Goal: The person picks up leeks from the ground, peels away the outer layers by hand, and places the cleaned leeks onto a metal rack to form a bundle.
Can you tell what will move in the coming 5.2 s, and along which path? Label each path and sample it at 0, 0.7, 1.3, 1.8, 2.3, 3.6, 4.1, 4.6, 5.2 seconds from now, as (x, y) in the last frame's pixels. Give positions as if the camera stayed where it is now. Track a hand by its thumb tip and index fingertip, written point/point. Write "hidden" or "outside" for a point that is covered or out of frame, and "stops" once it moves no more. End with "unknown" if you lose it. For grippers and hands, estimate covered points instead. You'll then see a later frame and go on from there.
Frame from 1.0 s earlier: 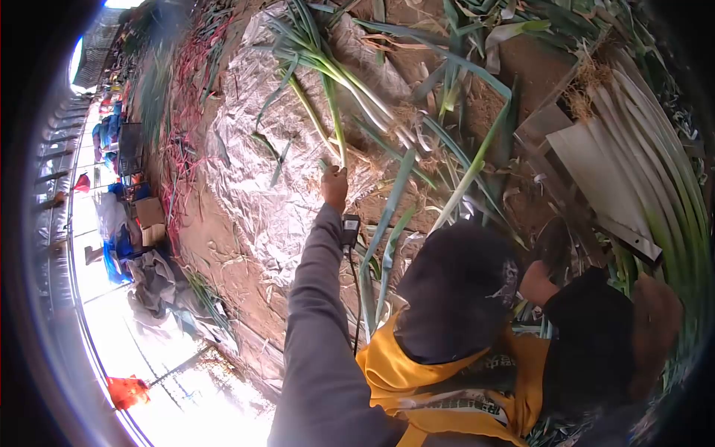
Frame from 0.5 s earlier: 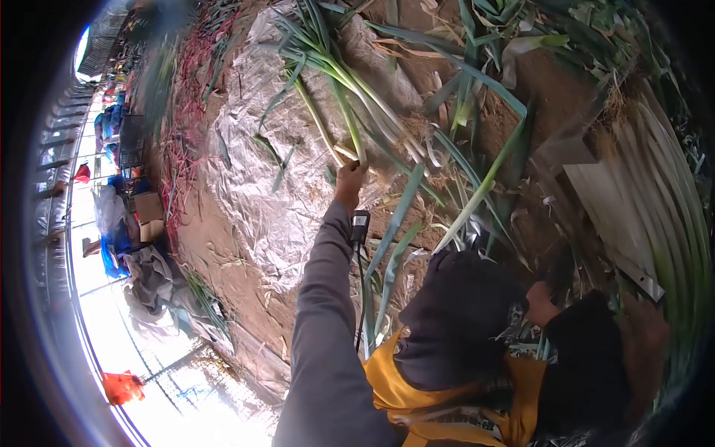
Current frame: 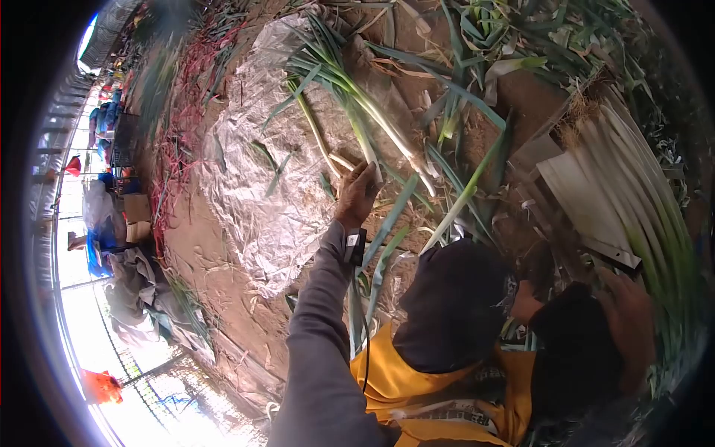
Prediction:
leek with a yellow-green stalk: (360, 129) (363, 147) stops
thin pale leek: (314, 127) (314, 127) (332, 126) (354, 119) (352, 113) (452, 410) stops
small bunch of white-stalked leeks: (372, 110) (372, 110) (372, 110) (372, 110) (372, 110) (658, 165) (543, 162) (380, 19) (402, 64)
left hand: (369, 164)/(376, 160) (337, 172)/(336, 173) (359, 165)/(354, 164) (404, 152)/(401, 154) (394, 135)/(397, 136) unknown
right hand: (603, 297)/(607, 271) (602, 298)/(607, 278) (594, 293)/(595, 262) (596, 298)/(599, 266) (598, 296)/(605, 263) (691, 344)/(694, 285) outside/(618, 399) (535, 373)/(540, 339) (527, 369)/(555, 319)

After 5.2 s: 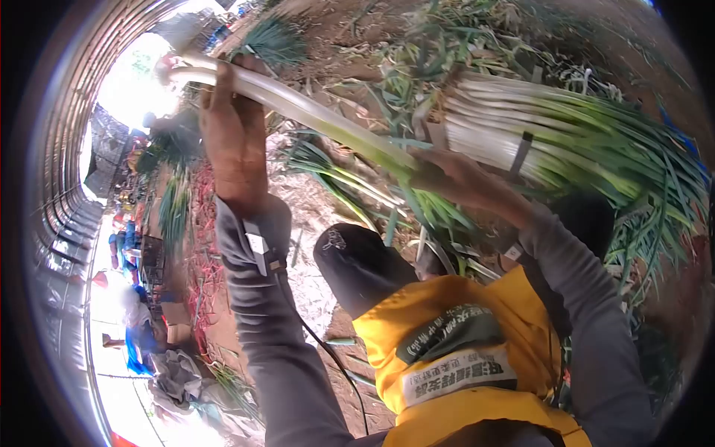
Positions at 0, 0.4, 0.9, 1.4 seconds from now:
small bunch of white-stalked leeks: (333, 126) (326, 105) (328, 104) (333, 96)
left hand: (225, 69)/(232, 59) (216, 33)/(225, 27) (225, 36)/(231, 29) (258, 50)/(253, 44)
right hand: (415, 185)/(410, 157) (414, 177)/(411, 146) (400, 176)/(410, 164) (404, 169)/(407, 174)

